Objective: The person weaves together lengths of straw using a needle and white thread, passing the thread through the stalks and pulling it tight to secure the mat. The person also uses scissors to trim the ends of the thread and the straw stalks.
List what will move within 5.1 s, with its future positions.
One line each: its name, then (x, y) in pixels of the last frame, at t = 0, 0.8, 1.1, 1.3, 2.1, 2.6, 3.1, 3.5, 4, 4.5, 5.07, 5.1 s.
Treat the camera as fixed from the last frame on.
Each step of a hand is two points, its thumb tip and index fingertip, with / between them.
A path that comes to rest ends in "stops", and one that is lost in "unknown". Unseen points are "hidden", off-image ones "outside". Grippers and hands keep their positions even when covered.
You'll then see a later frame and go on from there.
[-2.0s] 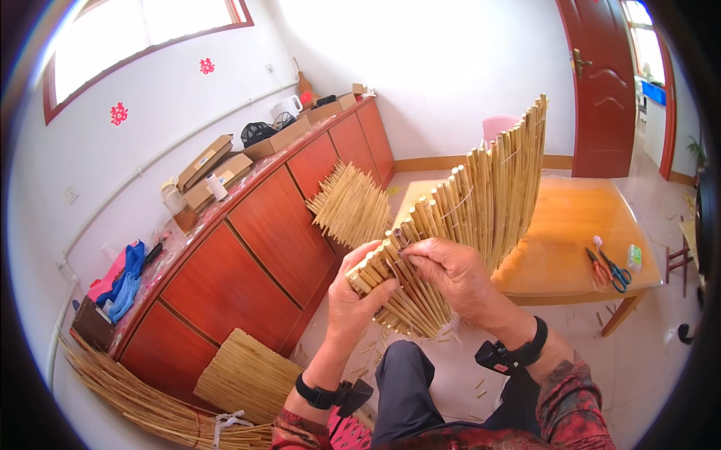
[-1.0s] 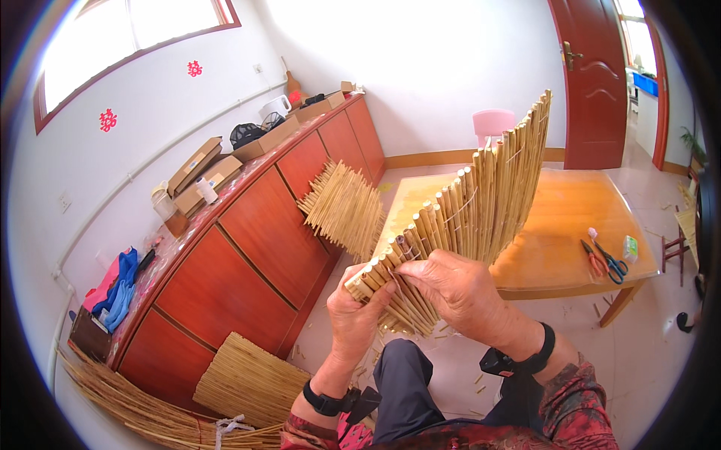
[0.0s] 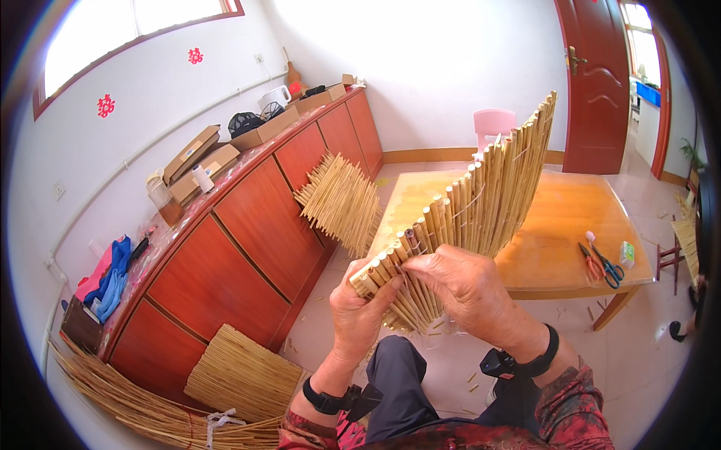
woven straw stalk mat: (473, 220) (493, 228) (522, 265) (522, 274) (517, 303) (514, 301) (509, 302) (514, 309) (524, 307) (526, 291) (535, 280) (536, 276)
white thread: hidden (457, 345) (515, 396) (522, 408) hidden hidden hidden hidden hidden hidden hidden hidden
left hand: (399, 279)/(386, 261) (455, 314)/(446, 297) (498, 348)/(495, 330) (498, 357)/(500, 343) (504, 389)/(503, 377) (496, 388)/(496, 377) (490, 387)/(490, 376) (497, 390)/(497, 380) (510, 396)/(510, 390) (500, 385)/(500, 378) (487, 350)/(489, 341) (487, 347)/(490, 338)
right hand: (425, 277)/(415, 265) (494, 325)/(488, 318) (534, 362)/(531, 351) (543, 371)/(538, 359) (554, 406)/(548, 396) (540, 402)/(536, 395) (534, 404)/(529, 398) (530, 407)/(536, 413) (540, 409)/(536, 400) (525, 388)/(541, 387) (512, 367)/(524, 365) (513, 365)/(524, 363)

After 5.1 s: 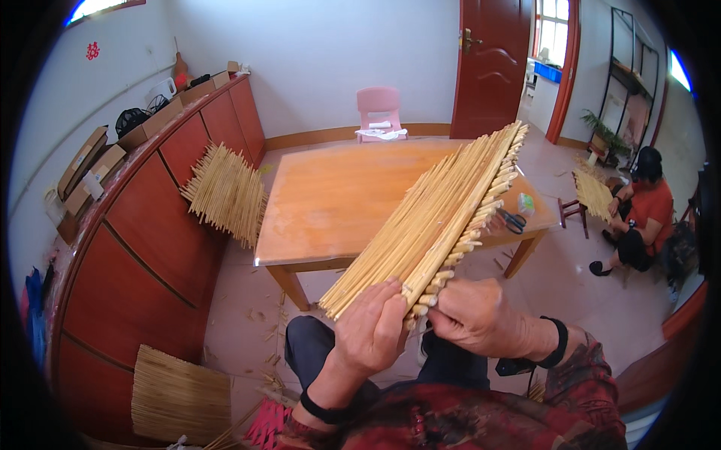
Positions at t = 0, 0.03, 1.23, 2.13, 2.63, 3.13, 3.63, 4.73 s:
woven straw stalk mat: (430, 223) (430, 218) (369, 161) (358, 162) (366, 167) (424, 212) (433, 234) (435, 230)
metal sewing needle: hidden hidden (305, 221) (311, 222) (329, 226) (475, 314) hidden hidden
white thread: hidden hidden hidden hidden (332, 209) (475, 336) hidden hidden
left hand: (399, 301)/(398, 290) (398, 299)/(398, 287) (283, 235)/(257, 222) (283, 235)/(262, 227) (309, 240)/(282, 232) (427, 309)/(421, 302) (451, 335)/(445, 325) (446, 330)/(440, 318)
right hand: (431, 312)/(443, 307) (432, 311)/(442, 306) (333, 234)/(320, 218) (342, 237)/(329, 217) (377, 245)/(356, 222) (490, 320)/(482, 310) (494, 344)/(486, 331) (479, 336)/(478, 323)

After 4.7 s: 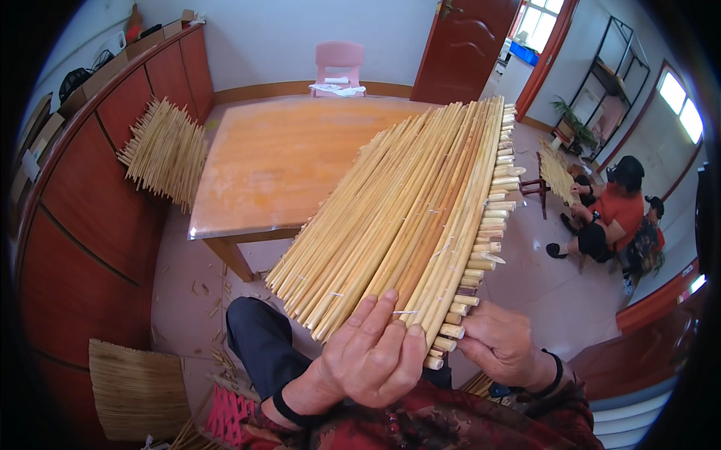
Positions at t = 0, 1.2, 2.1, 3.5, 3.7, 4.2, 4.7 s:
metal sewing needle: hidden hidden hidden hidden hidden (414, 311) (404, 289)
white thread: hidden hidden hidden hidden hidden (437, 374) (420, 349)
left hand: (419, 342)/(413, 330) (409, 335)/(414, 331) (416, 349)/(411, 338) (405, 362)/(402, 346) (410, 359)/(408, 344) (409, 348)/(411, 332) (414, 333)/(417, 319)
right hand: (454, 344)/(455, 331) (447, 341)/(452, 334) (466, 350)/(458, 341) (452, 350)/(445, 350) (448, 340)/(439, 336) (448, 330)/(432, 317) (459, 309)/(436, 301)

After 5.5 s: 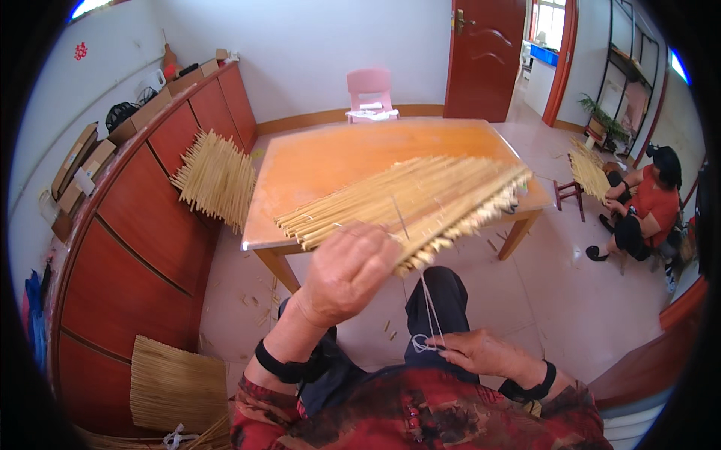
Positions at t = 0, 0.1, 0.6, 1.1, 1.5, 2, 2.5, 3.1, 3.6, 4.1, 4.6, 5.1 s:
woven straw stalk mat: (406, 205) (402, 213) (373, 239) (372, 245) (372, 245) (372, 245) (372, 245) (372, 245) (372, 245) (368, 239) stops
metal sewing needle: (401, 219) (404, 229) (319, 300) (320, 311) (320, 311) (320, 311) (320, 311) (320, 311) (321, 310) (321, 313) (311, 253) (313, 252)
white thread: (429, 321) (428, 324) (381, 348) (397, 355) (390, 357) (354, 382) (344, 381) (339, 379) (335, 377) (333, 346) (331, 305) (352, 285)
left hand: (388, 266)/(392, 250) (377, 271)/(382, 259) (308, 308)/(308, 292) (348, 362)/(344, 352) (376, 356)/(390, 350) (274, 359)/(280, 360) (288, 373)/(292, 373) (351, 376)/(357, 379) (331, 335)/(341, 336) (329, 319)/(342, 331) (334, 321)/(346, 334) (332, 319)/(351, 337)
right hand: (448, 359)/(434, 345) (446, 356)/(434, 342) (426, 369)/(413, 364) (440, 374)/(432, 371) (420, 373)/(411, 371) (444, 365)/(439, 357) (435, 342)/(422, 334) (348, 315)/(351, 311) (340, 320)/(341, 315) (337, 321)/(340, 318) (332, 243)/(338, 255) (352, 293)/(346, 285)

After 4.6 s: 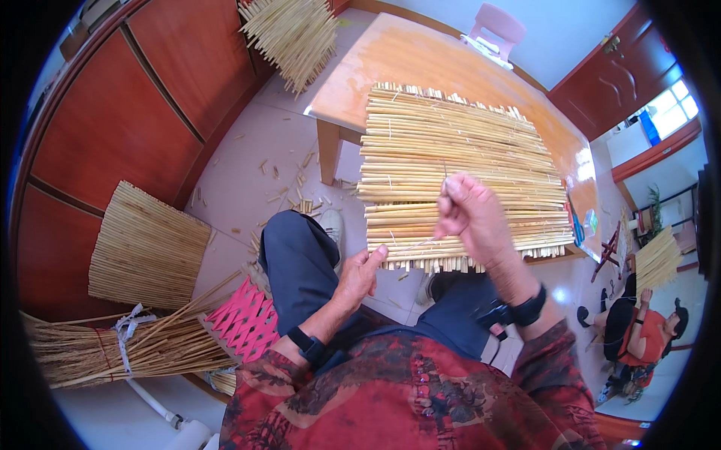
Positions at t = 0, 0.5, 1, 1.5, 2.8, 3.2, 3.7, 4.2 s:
metal sewing needle: (445, 177) (448, 178) (452, 179) (455, 180) (523, 71) (545, 94) (560, 87) (595, 135)
white thread: (415, 243) (436, 224) (447, 216) (434, 220) (465, 170) (483, 207) (491, 188) (478, 197)
left hand: (383, 247)/(384, 265) (384, 245)/(387, 271) (382, 246)/(385, 274) (383, 246)/(391, 260) (389, 237)/(395, 232) (390, 238)/(395, 233) (388, 237)/(399, 236) (384, 245)/(389, 243)
right hand: (459, 173)/(455, 190) (431, 234)/(428, 219) (407, 251)/(409, 247) (462, 180)/(458, 188) (530, 86)/(526, 105) (549, 107)/(539, 120) (556, 100)/(546, 103) (593, 145)/(585, 138)

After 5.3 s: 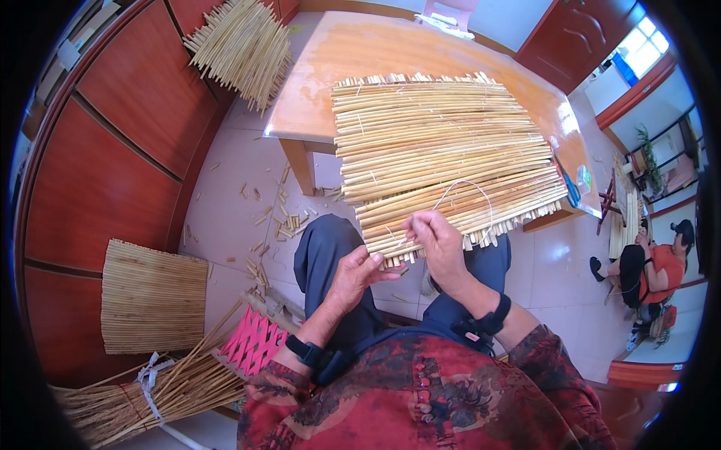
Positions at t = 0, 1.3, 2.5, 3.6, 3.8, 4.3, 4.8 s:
woven straw stalk mat: (439, 157) (443, 160) (440, 159) (441, 159) (444, 155) (502, 108) (560, 35)
metal sewing needle: (406, 240) (420, 256) (410, 252) (431, 269) (435, 272) hidden hidden
white thread: (462, 183) (464, 181) (460, 180) (463, 180) (471, 172) (530, 125) (603, 132)
left hand: (381, 256)/(391, 246) (386, 247)/(399, 242) (386, 250)/(399, 247) (386, 250)/(398, 251) (396, 257)/(406, 239) (453, 153)/(461, 113) (511, 3)/outside
right hand: (413, 217)/(410, 216) (428, 260)/(426, 254) (433, 255)/(421, 252) (448, 257)/(447, 248) (456, 271)/(455, 265) (528, 180)/(540, 179) (601, 80)/(605, 69)

